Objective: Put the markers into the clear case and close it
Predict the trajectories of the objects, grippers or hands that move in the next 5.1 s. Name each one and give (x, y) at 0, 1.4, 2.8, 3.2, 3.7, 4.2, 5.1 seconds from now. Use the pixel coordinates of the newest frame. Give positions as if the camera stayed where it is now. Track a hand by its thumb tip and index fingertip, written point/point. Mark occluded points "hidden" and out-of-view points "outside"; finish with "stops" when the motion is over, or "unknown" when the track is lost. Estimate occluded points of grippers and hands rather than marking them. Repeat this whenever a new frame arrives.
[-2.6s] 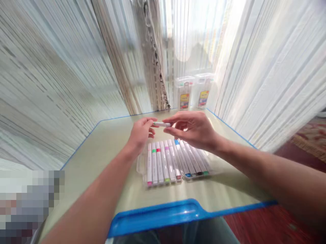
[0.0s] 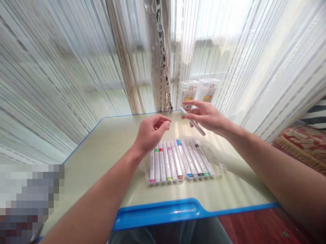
white marker with green band: (193, 122) (213, 161) (213, 163) (210, 161) stops
left hand: (171, 123)/(171, 124) (214, 173)/(210, 165) (220, 183)/(214, 170) (160, 128)/(159, 131) (154, 141)/(159, 135) (153, 143)/(158, 138) (154, 143)/(158, 137)
right hand: (183, 116)/(182, 105) (195, 141)/(196, 138) (199, 145)/(200, 137) (177, 127)/(178, 130) (159, 145)/(154, 143) (158, 147)/(153, 146) (160, 142)/(160, 146)

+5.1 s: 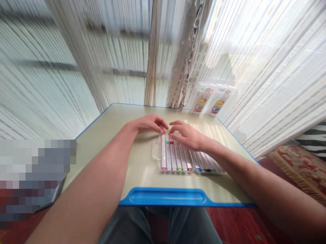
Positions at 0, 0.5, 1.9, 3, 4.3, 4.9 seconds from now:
left hand: (165, 135)/(169, 130) (165, 135)/(168, 130) (169, 135)/(169, 133) (174, 137)/(169, 139) stops
right hand: (171, 135)/(169, 138) (173, 133)/(173, 138) (178, 129)/(180, 138) (185, 130)/(187, 140) (187, 128)/(192, 141) (189, 128)/(198, 140)

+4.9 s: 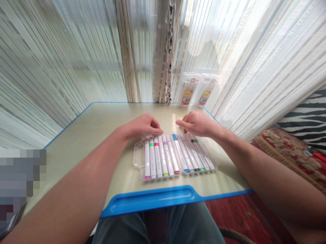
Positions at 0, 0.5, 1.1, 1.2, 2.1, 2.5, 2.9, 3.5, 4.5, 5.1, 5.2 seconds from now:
left hand: (162, 135)/(158, 138) (162, 134)/(158, 137) (162, 134)/(157, 137) (161, 134)/(156, 137) (170, 133)/(166, 135) (174, 131)/(164, 135) (172, 131)/(163, 134) (169, 130)/(166, 133) (172, 129)/(165, 132) (159, 131)/(145, 139) (159, 136)/(146, 139)
right hand: (176, 122)/(186, 135) (176, 124)/(187, 136) (178, 122)/(188, 134) (178, 122)/(188, 134) (179, 122)/(188, 133) (179, 122)/(188, 133) (179, 122)/(188, 133) (181, 122)/(191, 131) (182, 119)/(190, 125) (180, 125)/(188, 130) (181, 127)/(189, 130)

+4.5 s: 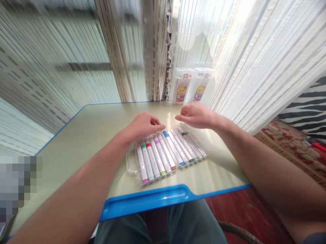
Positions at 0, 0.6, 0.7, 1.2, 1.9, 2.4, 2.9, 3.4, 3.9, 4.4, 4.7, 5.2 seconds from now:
white marker with green band: (196, 144) (196, 144) (196, 144) (196, 144) (198, 129) (189, 117) hidden hidden hidden hidden hidden hidden
clear plastic marker case: (170, 151) (170, 156) (171, 157) (172, 155) (172, 132) (168, 125) (168, 120) (168, 120) (164, 121) (160, 121) stops
left hand: (166, 128)/(160, 131) (153, 131)/(139, 140) (153, 137)/(140, 140) (149, 134)/(142, 135) (142, 107)/(141, 111) (136, 112)/(134, 99) (152, 111)/(148, 100) (157, 112)/(155, 102) (163, 111)/(150, 105) (162, 111)/(142, 100) (159, 117)/(154, 107) (156, 112)/(150, 105)
right hand: (176, 117)/(185, 122) (175, 123)/(184, 128) (176, 125)/(184, 128) (186, 129)/(186, 129) (191, 115)/(189, 115) (189, 100)/(186, 105) (181, 97)/(178, 100) (176, 100)/(169, 103) (174, 102)/(162, 109) (165, 128)/(160, 114) (172, 122)/(166, 110) (172, 114)/(170, 105)

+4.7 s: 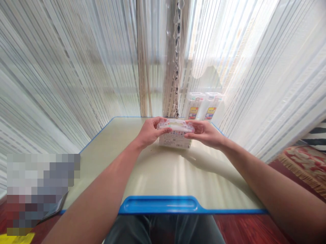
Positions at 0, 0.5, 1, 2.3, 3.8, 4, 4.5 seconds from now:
left hand: (174, 132)/(170, 123) (171, 127)/(166, 121) (170, 126)/(166, 122) (161, 127)/(156, 122) (166, 121)/(164, 114) (167, 121)/(166, 114) (167, 120)/(166, 117)
right hand: (185, 137)/(180, 126) (185, 130)/(183, 122) (184, 130)/(183, 122) (184, 132)/(188, 123) (187, 126)/(190, 120) stops

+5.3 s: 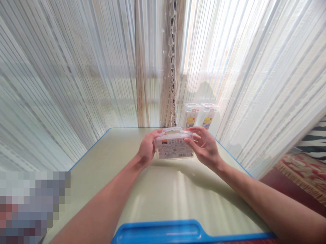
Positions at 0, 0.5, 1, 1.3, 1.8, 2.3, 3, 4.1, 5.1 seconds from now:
clear plastic marker case: (174, 144) (171, 144) (174, 141) (174, 141) (177, 141) (172, 136) (176, 141) stops
left hand: (161, 133)/(168, 130) (156, 136)/(163, 130) (165, 133)/(163, 134) (168, 135)/(168, 132) (167, 139)/(163, 130) unknown
right hand: (186, 140)/(189, 131) (183, 143)/(184, 135) (182, 143)/(187, 136) (180, 144)/(186, 138) (184, 138)/(189, 134) (185, 141)/(180, 134) (190, 131)/(183, 138) (190, 131)/(187, 141) (191, 132)/(184, 139)

